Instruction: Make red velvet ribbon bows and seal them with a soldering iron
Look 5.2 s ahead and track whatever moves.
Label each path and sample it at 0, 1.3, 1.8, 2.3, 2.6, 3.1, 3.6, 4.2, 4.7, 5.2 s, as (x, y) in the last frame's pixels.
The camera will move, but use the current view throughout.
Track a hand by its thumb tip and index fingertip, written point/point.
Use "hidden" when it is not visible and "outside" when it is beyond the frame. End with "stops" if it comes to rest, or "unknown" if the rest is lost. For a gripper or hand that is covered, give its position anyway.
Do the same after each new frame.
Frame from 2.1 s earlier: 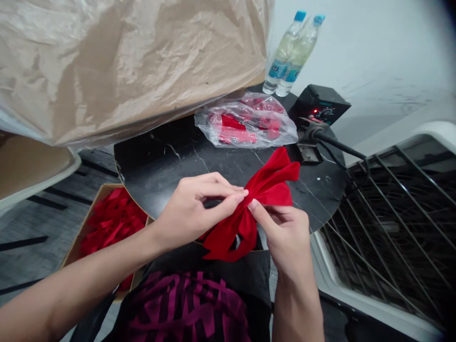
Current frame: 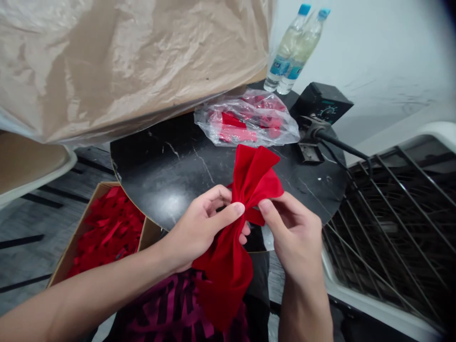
left hand: (246, 202)/(237, 210) (240, 206)/(229, 215) (240, 205)/(234, 214) (241, 201)/(233, 203) (238, 193)/(232, 206) (236, 198)/(231, 204) (238, 204)/(229, 205) (238, 201)/(233, 203) (242, 211)/(231, 206) (236, 204)/(228, 209)
right hand: (262, 202)/(259, 202) (320, 199)/(351, 174) (270, 231)/(256, 224) (267, 237)/(249, 231) (274, 242)/(249, 233) (266, 240)/(258, 235) (246, 225)/(242, 227) (240, 215)/(242, 223) (241, 219)/(239, 226) (264, 243)/(249, 229)

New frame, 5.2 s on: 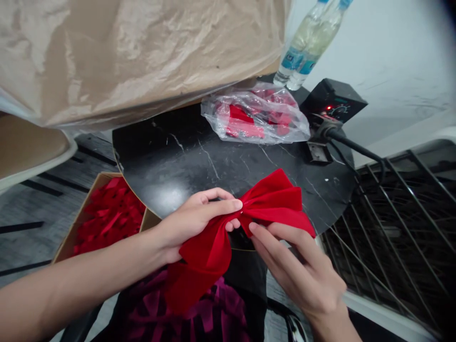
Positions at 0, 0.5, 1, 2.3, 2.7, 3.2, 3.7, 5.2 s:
red velvet ribbon bow: (242, 209) (246, 221) (244, 220) (241, 203) (244, 202) (247, 206) (250, 211) (252, 201)
left hand: (243, 201)/(235, 206) (257, 228)/(234, 210) (245, 226)/(244, 210) (245, 205)/(241, 195) (241, 208)/(241, 204) (245, 209)/(244, 205) (245, 214)/(255, 213) (250, 204)/(247, 189)
right hand: (269, 242)/(256, 227) (260, 234)/(246, 225) (254, 234)/(252, 235) (292, 214)/(286, 213) (255, 210)/(250, 196) (258, 218)/(254, 208) (257, 222)/(256, 214) (256, 201)/(256, 211)

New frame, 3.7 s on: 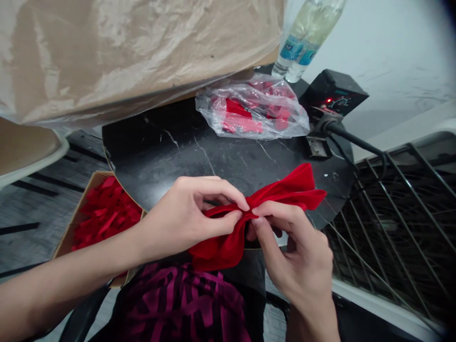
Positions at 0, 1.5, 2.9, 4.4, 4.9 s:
red velvet ribbon bow: (247, 211) (250, 200) (243, 206) (244, 198) (247, 202)
left hand: (242, 215)/(252, 213) (248, 204)/(244, 188) (243, 217)/(232, 199) (243, 201)/(244, 172) (250, 209)/(247, 172)
right hand: (255, 221)/(253, 214) (254, 200)/(254, 210) (244, 210)/(247, 207) (249, 212)/(238, 204) (259, 218)/(245, 209)

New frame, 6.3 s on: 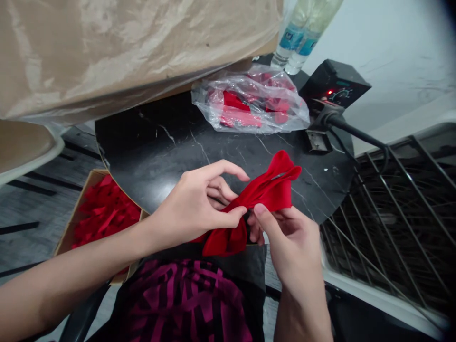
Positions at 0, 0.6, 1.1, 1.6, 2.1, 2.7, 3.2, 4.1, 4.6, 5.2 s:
red velvet ribbon bow: (244, 203) (233, 200) (231, 205) (232, 203) (231, 208) (236, 214) (237, 205) (243, 204) stops
left hand: (248, 213)/(249, 184) (236, 210)/(227, 179) (236, 216)/(221, 178) (232, 214)/(223, 175) (232, 224)/(221, 182) (240, 227)/(212, 192) (238, 209)/(235, 200) (244, 205)/(239, 191) (243, 213)/(240, 193) (243, 216)/(235, 199)
right hand: (253, 205)/(254, 217) (242, 217)/(243, 215) (244, 228)/(241, 232) (243, 222)/(238, 219) (243, 222)/(240, 220) (249, 207)/(248, 225) (240, 207)/(239, 205) (248, 207)/(246, 200) (245, 218)/(248, 204) (241, 213)/(247, 213)

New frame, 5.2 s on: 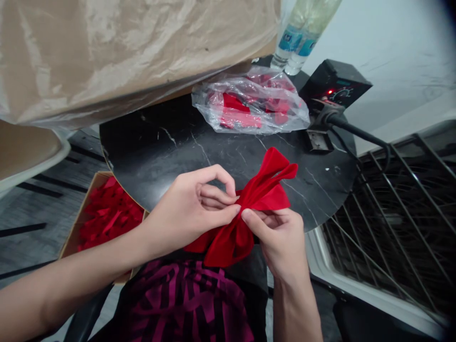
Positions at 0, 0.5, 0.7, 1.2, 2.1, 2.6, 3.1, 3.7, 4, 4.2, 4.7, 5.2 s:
red velvet ribbon bow: (242, 206) (250, 212) (248, 212) (249, 189) (248, 184) (249, 182) (249, 180) (253, 184) (253, 186) (252, 185) (247, 193) (250, 201)
left hand: (241, 215)/(234, 198) (248, 219)/(259, 217) (248, 217)/(256, 211) (250, 195)/(250, 184) (249, 191)/(246, 178) (253, 189)/(240, 178) (254, 188)/(243, 177) (255, 193)/(252, 174) (255, 198)/(251, 167) (251, 196)/(249, 163) (246, 192)/(244, 156) (250, 206)/(254, 205)
right hand: (240, 212)/(246, 212) (247, 210)/(250, 210) (250, 210)/(250, 209) (251, 191)/(252, 188) (244, 187)/(247, 185) (253, 185)/(249, 185) (255, 187)/(253, 185) (252, 198)/(252, 192) (254, 202)/(251, 189) (252, 204)/(251, 190) (241, 204)/(249, 197) (249, 202)/(253, 200)

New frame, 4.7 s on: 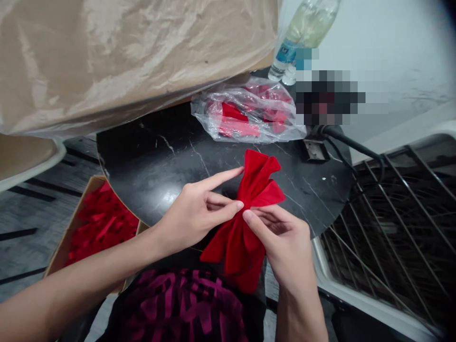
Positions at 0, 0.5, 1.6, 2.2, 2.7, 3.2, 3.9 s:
red velvet ribbon bow: (245, 207) (248, 215) (252, 208) (249, 198) (247, 204) (247, 210) (246, 206)
left hand: (244, 206)/(242, 169) (248, 222)/(252, 221) (250, 211)/(248, 203) (245, 203)/(243, 192) (245, 208)/(244, 199) (242, 212)/(243, 205) (245, 209)/(246, 203)
right hand: (239, 218)/(247, 211) (247, 216)/(251, 214) (259, 209)/(257, 206) (259, 208)/(257, 212) (260, 208)/(256, 211) (262, 201)/(258, 203) (244, 210)/(251, 208)

